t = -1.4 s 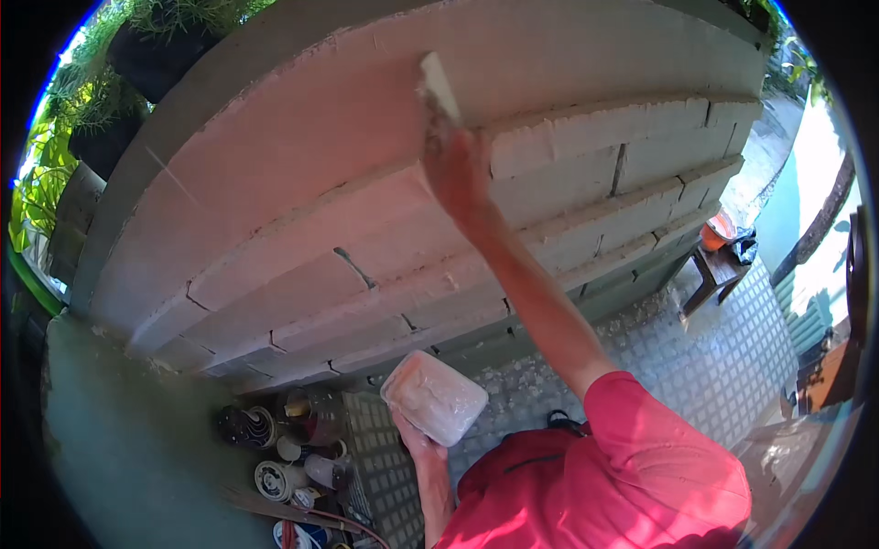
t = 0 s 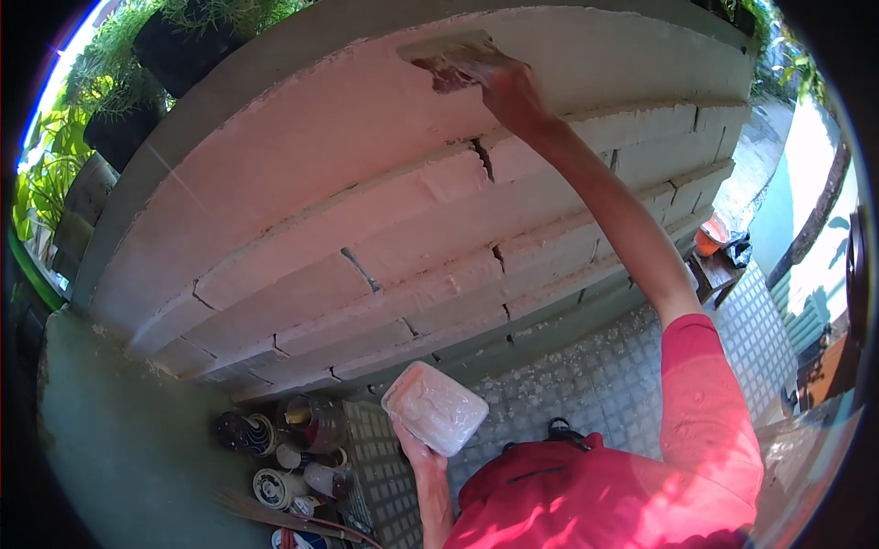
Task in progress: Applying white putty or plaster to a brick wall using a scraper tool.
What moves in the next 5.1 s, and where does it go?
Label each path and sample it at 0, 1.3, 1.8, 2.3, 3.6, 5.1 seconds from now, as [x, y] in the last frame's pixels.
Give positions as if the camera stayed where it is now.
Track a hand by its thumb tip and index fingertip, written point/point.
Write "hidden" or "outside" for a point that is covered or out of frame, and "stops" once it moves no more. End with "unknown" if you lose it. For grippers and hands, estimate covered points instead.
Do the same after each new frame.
red putty scraper: [449, 60] [371, 117] [454, 164] [472, 155] [519, 71] [485, 345]
right hand: [486, 85]/[461, 71] [404, 146]/[397, 143] [485, 164]/[457, 151] [506, 161]/[472, 147] [516, 99]/[509, 86] [499, 343]/[491, 331]

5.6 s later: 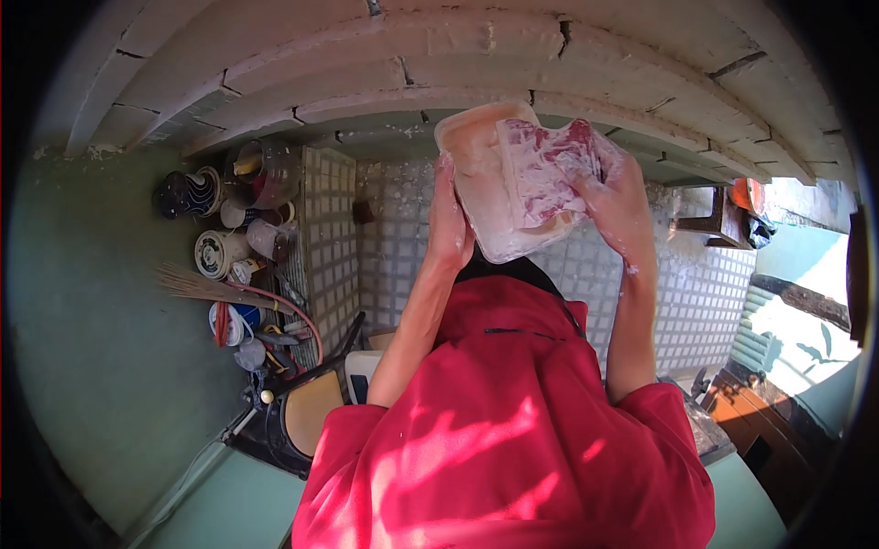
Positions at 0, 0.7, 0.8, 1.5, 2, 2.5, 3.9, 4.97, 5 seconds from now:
white plastic putty tub: [492, 185] [517, 182] [520, 187] [519, 182] [461, 145] [412, 129] [375, 151] [358, 172] [357, 173]
red putty scraper: [547, 172] [556, 165] [557, 168] [544, 173] [517, 132] [457, 76] hidden hidden hidden
left hand: [442, 158]/[474, 143] [481, 158]/[497, 141] [486, 161]/[502, 145] [482, 148]/[501, 140] [412, 107]/[461, 100] [348, 86]/[405, 74] [318, 129]/[356, 111] [305, 154]/[340, 133] [306, 154]/[340, 133]
right hand: [578, 171]/[570, 150] [578, 167]/[569, 140] [576, 168]/[569, 144] [565, 171]/[555, 156] [544, 143]/[539, 107] [470, 118]/[492, 61] unknown

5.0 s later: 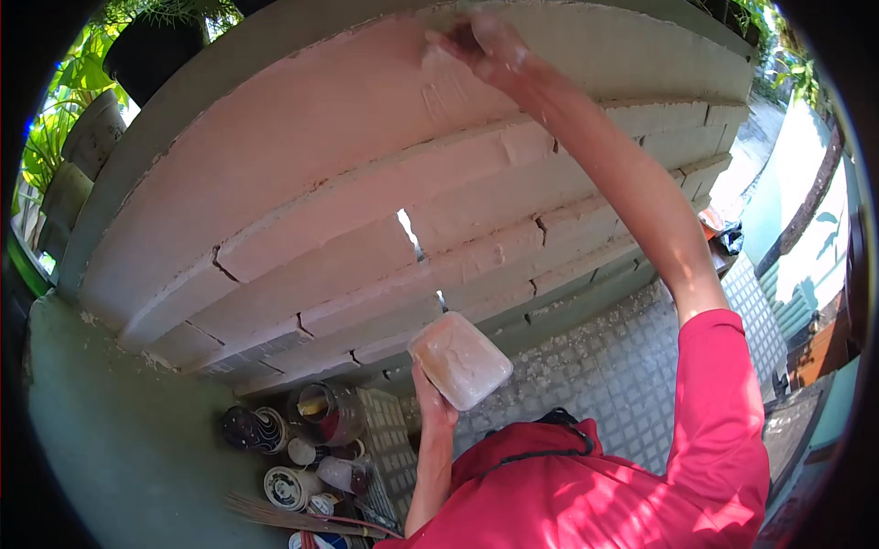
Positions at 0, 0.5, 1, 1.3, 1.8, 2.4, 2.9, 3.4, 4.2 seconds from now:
white plastic putty tub: [460, 361] [451, 367] [443, 371] [445, 368] [438, 372] stops
red putty scraper: [456, 37] [480, 88] [478, 116] [438, 52] [473, 130] [504, 64] [456, 32] [457, 66] [468, 115]
left hand: [419, 356]/[437, 337] [407, 361]/[427, 343] [397, 368]/[418, 347] [400, 364]/[420, 344] [394, 370]/[414, 350] [396, 370]/[418, 348] [391, 378]/[411, 358] [384, 376]/[404, 356] [393, 371]/[412, 351]
right hand: [460, 23]/[459, 32] [479, 69]/[480, 78] [477, 94]/[474, 100] [439, 30]/[437, 40] [477, 109]/[474, 118] [520, 73]/[514, 54] [501, 50]/[474, 34] [492, 84]/[475, 61] [495, 130]/[477, 109]

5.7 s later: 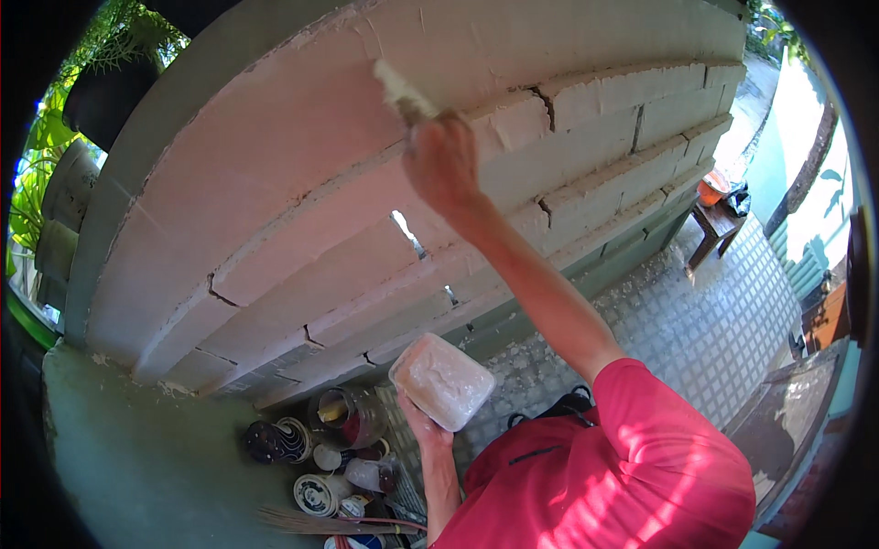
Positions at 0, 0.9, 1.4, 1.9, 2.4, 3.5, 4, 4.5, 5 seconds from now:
white plastic putty tub: [442, 382] [437, 378] [430, 381] [429, 381] [436, 378] [462, 376] [408, 386] [384, 405] [395, 399]
red putty scraper: [405, 96] [487, 18] [467, 23] [487, 29] [381, 110] [338, 134] [330, 68] [360, 78] [376, 131]
left hand: [401, 382]/[417, 360] [393, 381]/[410, 357] [383, 385]/[400, 361] [386, 380]/[402, 358] [395, 377]/[410, 355] [419, 388]/[434, 362] [365, 393]/[383, 369] [340, 405]/[361, 384] [352, 400]/[371, 380]
right hand: [411, 128]/[407, 114] [480, 43]/[473, 41] [476, 54]/[471, 47] [491, 49]/[489, 59] [396, 124]/[369, 94] [371, 157]/[346, 134] [362, 74]/[331, 58] [395, 90]/[353, 74] [409, 138]/[370, 123]

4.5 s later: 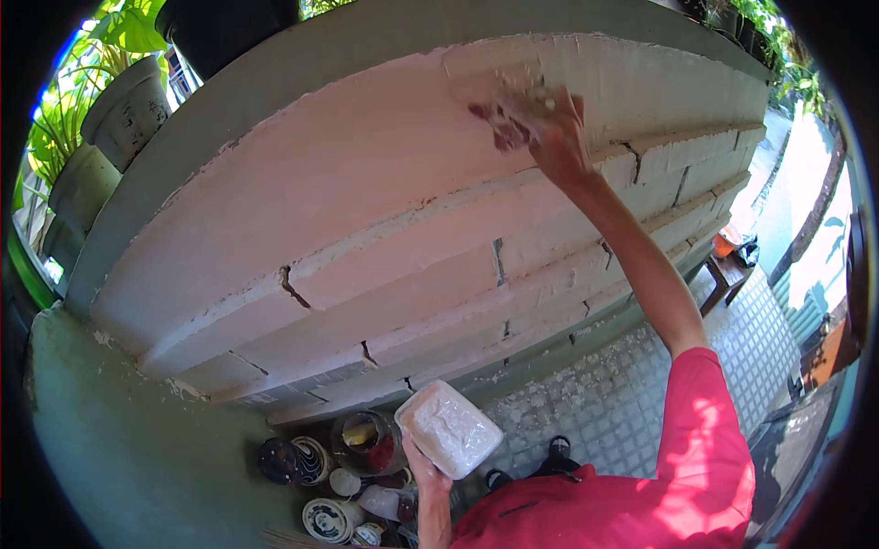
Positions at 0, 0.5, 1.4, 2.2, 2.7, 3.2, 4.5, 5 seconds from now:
white plastic putty tub: [449, 430] [462, 423] [470, 418] [462, 426] stops
red putty scraper: [500, 102] [502, 155] [496, 155] [536, 112] [546, 158] [493, 149] [535, 135] [539, 107]
left hand: [402, 429]/[423, 408] [417, 424]/[437, 404] [425, 418]/[442, 398] [418, 429]/[435, 407] [417, 429]/[435, 406] [418, 434]/[437, 410] [414, 438]/[428, 414] [419, 433]/[432, 410]
right hand: [526, 122]/[500, 97] [530, 169]/[501, 147] [531, 146]/[530, 147] [533, 111]/[533, 102] [600, 145]/[581, 153] [510, 150]/[515, 128] [524, 139]/[537, 130] [547, 102]/[552, 97]

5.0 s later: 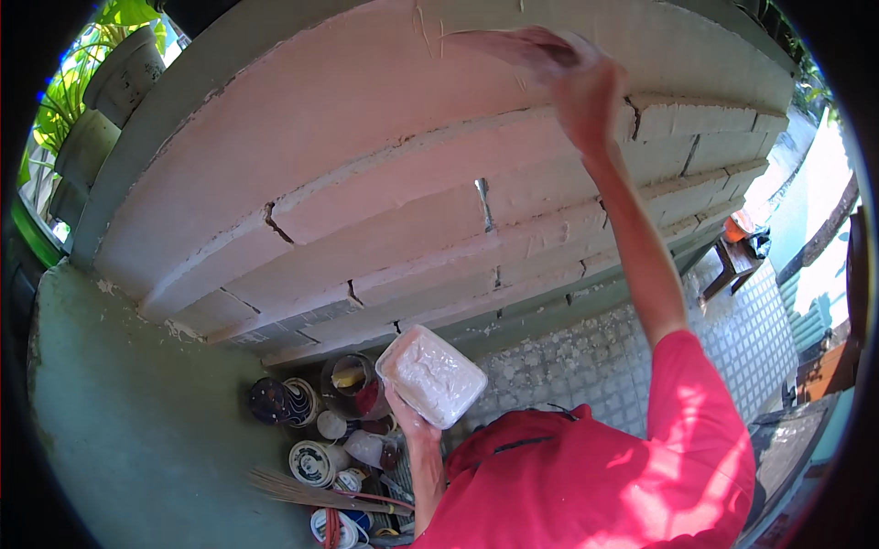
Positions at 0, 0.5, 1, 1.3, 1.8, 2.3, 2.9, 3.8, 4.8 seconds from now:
white plastic putty tub: [431, 376] [431, 376] [407, 385] [407, 385] [407, 387] [410, 387] [417, 385] [433, 384] [491, 380]
red putty scraper: [519, 48] [560, 77] [581, 74] [580, 75] [564, 61] [531, 45] [525, 21] [473, 344] [510, 369]
left hand: [391, 375]/[407, 353] [385, 373]/[405, 350] [366, 381]/[384, 362] [363, 381]/[383, 361] [362, 383]/[383, 362] [365, 384]/[386, 364] [371, 382]/[394, 360] [389, 376]/[415, 355] [452, 371]/[474, 354]
right hand: [527, 42]/[535, 38] [568, 84]/[580, 108] [588, 85]/[600, 89] [582, 94]/[589, 93] [554, 85]/[552, 75] [526, 77]/[525, 79] [520, 41]/[515, 31] [484, 340]/[480, 328] [525, 365]/[522, 354]

